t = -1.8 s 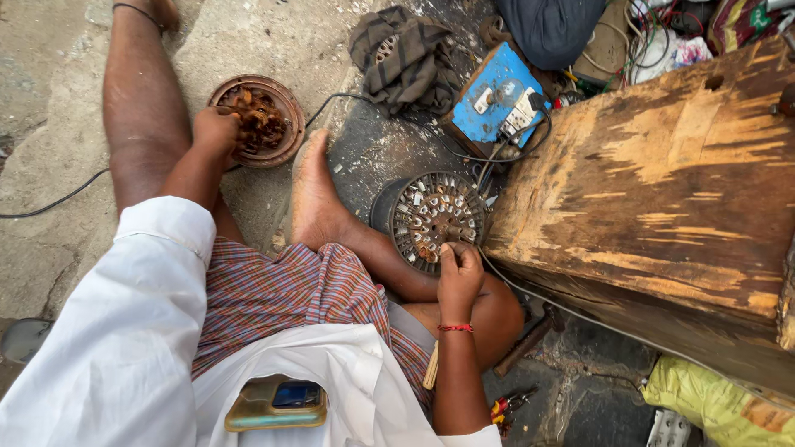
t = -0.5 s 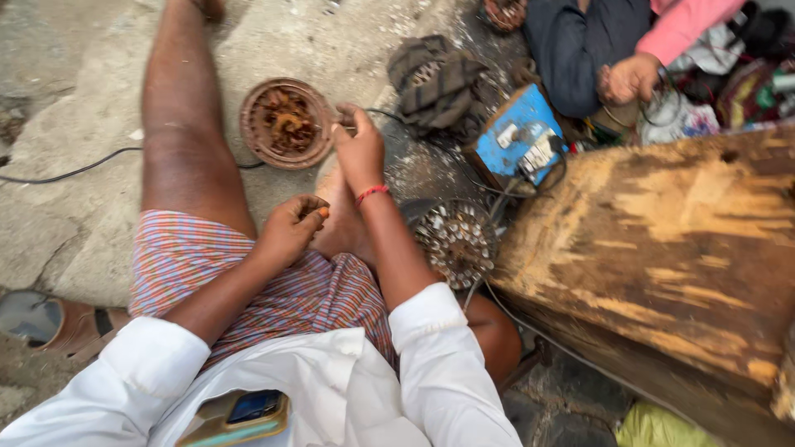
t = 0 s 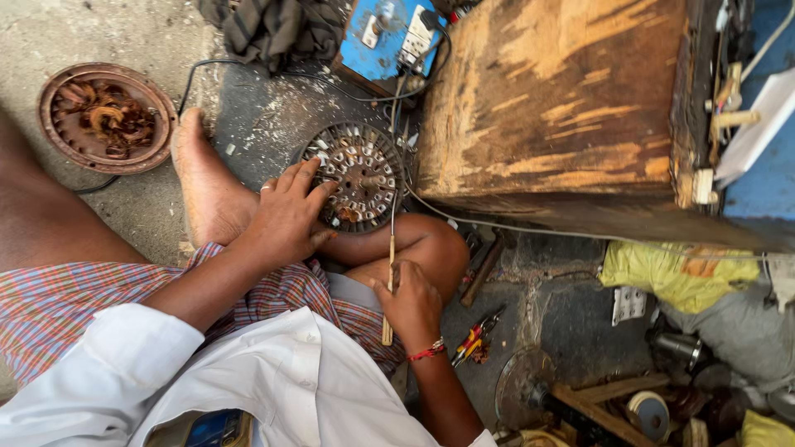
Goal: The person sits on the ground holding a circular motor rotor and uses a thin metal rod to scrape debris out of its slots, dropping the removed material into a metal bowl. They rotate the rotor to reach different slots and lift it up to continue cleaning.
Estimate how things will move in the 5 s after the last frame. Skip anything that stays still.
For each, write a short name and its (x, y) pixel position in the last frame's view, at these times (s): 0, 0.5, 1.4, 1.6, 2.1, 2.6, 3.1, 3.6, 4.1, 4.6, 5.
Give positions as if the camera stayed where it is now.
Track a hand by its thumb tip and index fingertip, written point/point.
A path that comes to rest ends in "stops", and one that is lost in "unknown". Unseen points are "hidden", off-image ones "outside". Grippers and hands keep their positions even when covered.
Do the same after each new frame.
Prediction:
round slotted motor rotor with shaft: (355, 181) (355, 181) (355, 181) (355, 181) (356, 176) (263, 126) (257, 115) (257, 114) (255, 113) (252, 91) (249, 51)
thin metal rod with pale yellow handle: (393, 258) (398, 263) (402, 251) (408, 253) (424, 251) (328, 249) (312, 246) (309, 247) (309, 245) (301, 235) (293, 227)
small clump of copper winding: (347, 215) (347, 215) (347, 215) (347, 215) (301, 196) (247, 174) (237, 165) (241, 163) (248, 160) (256, 141) (259, 111)
left hand: (329, 233)/(331, 185) (340, 224)/(346, 206) (334, 199)/(326, 183) (326, 164)/(299, 139) (343, 140)/(358, 149) (237, 115)/(263, 98) (228, 103)/(258, 81) (225, 104)/(252, 80) (222, 103)/(253, 80) (208, 77)/(244, 55) (191, 37)/(236, 12)
right hand: (375, 278)/(395, 267) (396, 295)/(402, 293) (400, 285)/(402, 285) (403, 287)/(405, 287) (415, 283)/(415, 280) (367, 288)/(365, 272) (345, 288)/(342, 275) (340, 294)/(332, 282) (339, 293)/(332, 282) (323, 288)/(315, 277) (307, 276)/(299, 267)

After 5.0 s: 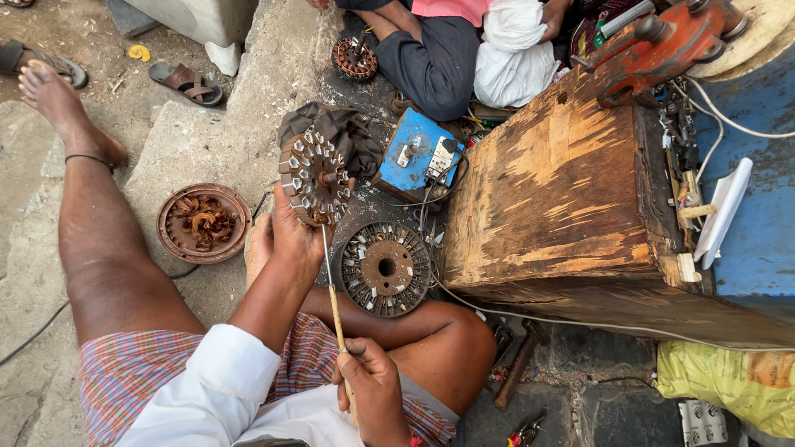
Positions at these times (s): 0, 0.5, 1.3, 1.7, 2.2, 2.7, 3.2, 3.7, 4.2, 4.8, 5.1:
round slotted motor rotor with shaft: (316, 178) (319, 171) (372, 218) (419, 275) (411, 273) (394, 274) (380, 273) (370, 274) (373, 270) (379, 264) (379, 264)
thin metal rod with pale yellow handle: (335, 310) (346, 301) (379, 329) (408, 361) (402, 348) (390, 348) (388, 355) (397, 365) (398, 364) (424, 341) (439, 332)
small clump of copper winding: (320, 217) (326, 214) (373, 252) (405, 288) (398, 278) (381, 277) (363, 293) (370, 303) (381, 299) (401, 283) (401, 283)
left hand: (278, 170)/(310, 153) (282, 165)/(314, 149) (341, 204)/(374, 194) (406, 254)/(432, 257) (390, 244)/(424, 258) (371, 259)/(358, 276) (380, 249)/(379, 240) (352, 259)/(345, 230) (357, 262)/(358, 240) (390, 251)/(377, 220) (399, 264)/(404, 240)
right hand: (343, 358)/(336, 351) (354, 347)/(356, 335) (382, 376)/(382, 371) (411, 407)/(412, 399) (404, 392)/(403, 387) (394, 390)/(394, 384) (403, 391)/(406, 383) (411, 403)/(415, 398) (407, 403)/(408, 397) (438, 376)/(441, 368) (458, 365)/(463, 354)

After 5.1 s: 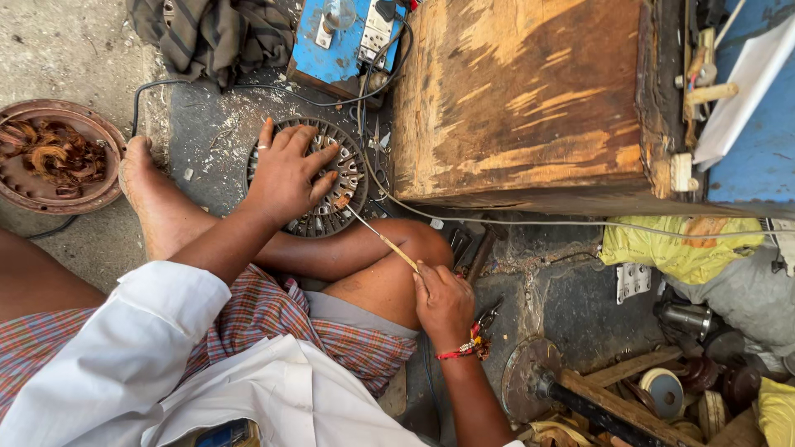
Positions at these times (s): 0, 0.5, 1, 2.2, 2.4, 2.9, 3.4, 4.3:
thin metal rod with pale yellow handle: (391, 246) (388, 245) (387, 235) (390, 231) (395, 218) (394, 221) (389, 233) (394, 225)
right hand: (415, 276)/(419, 264) (411, 274)/(409, 269) (415, 258)/(417, 252) (416, 251)/(419, 246) (431, 232)/(430, 226) (423, 240)/(428, 237) (417, 257)/(422, 252) (419, 241)/(426, 243)

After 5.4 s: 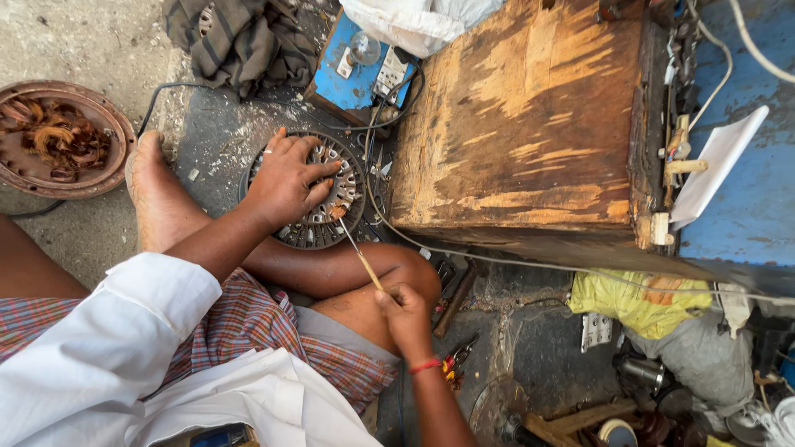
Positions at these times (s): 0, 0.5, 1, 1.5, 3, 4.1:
thin metal rod with pale yellow handle: (365, 263) (374, 246) (368, 234) (369, 240) (389, 233) (388, 247)
small clump of copper winding: (337, 211) (332, 205) (332, 207) (336, 211) (153, 142) (74, 134)
left hand: (332, 183)/(342, 163) (327, 176)/(334, 154) (325, 174)/(332, 154) (306, 196)/(299, 163) (176, 152)/(167, 133) (101, 134)/(86, 135)
right hand: (379, 293)/(382, 299) (391, 265)/(399, 270) (380, 253)/(394, 261) (383, 261)/(393, 259) (409, 260)/(416, 251) (404, 282)/(406, 276)

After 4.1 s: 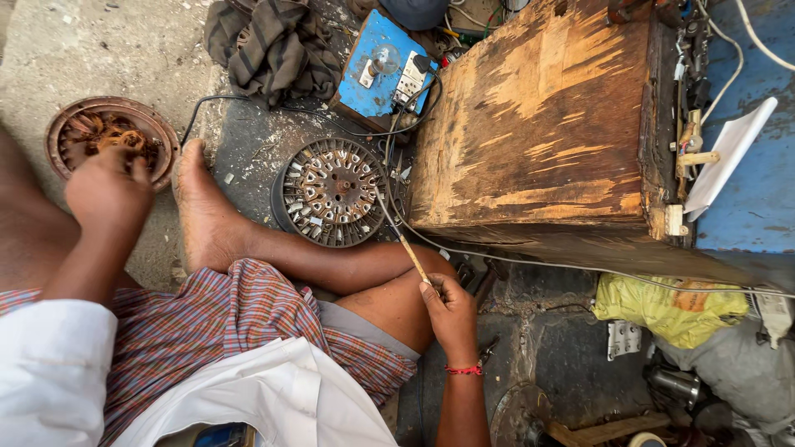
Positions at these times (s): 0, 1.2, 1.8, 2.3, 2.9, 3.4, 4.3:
round slotted motor rotor with shaft: (335, 189) (307, 148) (330, 169) (330, 184) (329, 163) (336, 197) (332, 198)
thin metal rod with pale yellow handle: (407, 248) (383, 238) (368, 236) (394, 233) (456, 226) (417, 235) (395, 226)
left hand: (150, 143)/(137, 145) (295, 134)/(306, 122) (323, 157)/(335, 140) (329, 171)/(347, 160) (326, 147)/(320, 146) (346, 207)/(342, 191) (290, 187)/(298, 178)
right hand: (423, 283)/(425, 277) (387, 271)/(385, 265) (372, 272)/(379, 261) (389, 262)/(393, 253) (442, 265)/(437, 257) (413, 270)/(410, 265) (437, 263)/(438, 245)

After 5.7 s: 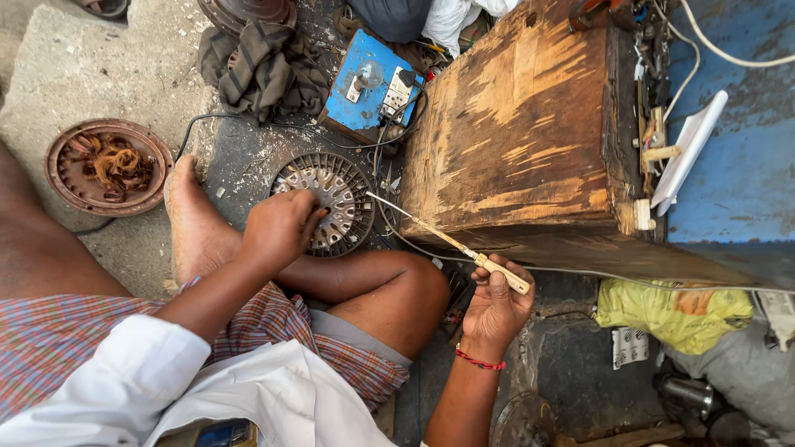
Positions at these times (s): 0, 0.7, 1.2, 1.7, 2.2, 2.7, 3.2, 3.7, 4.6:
thin metal rod with pale yellow handle: (445, 237) (426, 237) (404, 222) (409, 219) (400, 218) (407, 227) (413, 237) (404, 228) (397, 218)
left hand: (322, 212)/(306, 211) (332, 223)/(324, 221) (339, 222)/(332, 218) (341, 221)/(332, 216) (341, 220)/(332, 217) (342, 220)/(332, 216) (338, 217)/(327, 214) stops
right hand: (499, 274)/(511, 266) (470, 277)/(487, 260) (434, 248)/(448, 234) (442, 246)/(453, 234) (423, 243)/(438, 231) (431, 251)/(445, 239) (444, 268)/(461, 259) (430, 254)/(442, 245) (416, 239)/(432, 229)

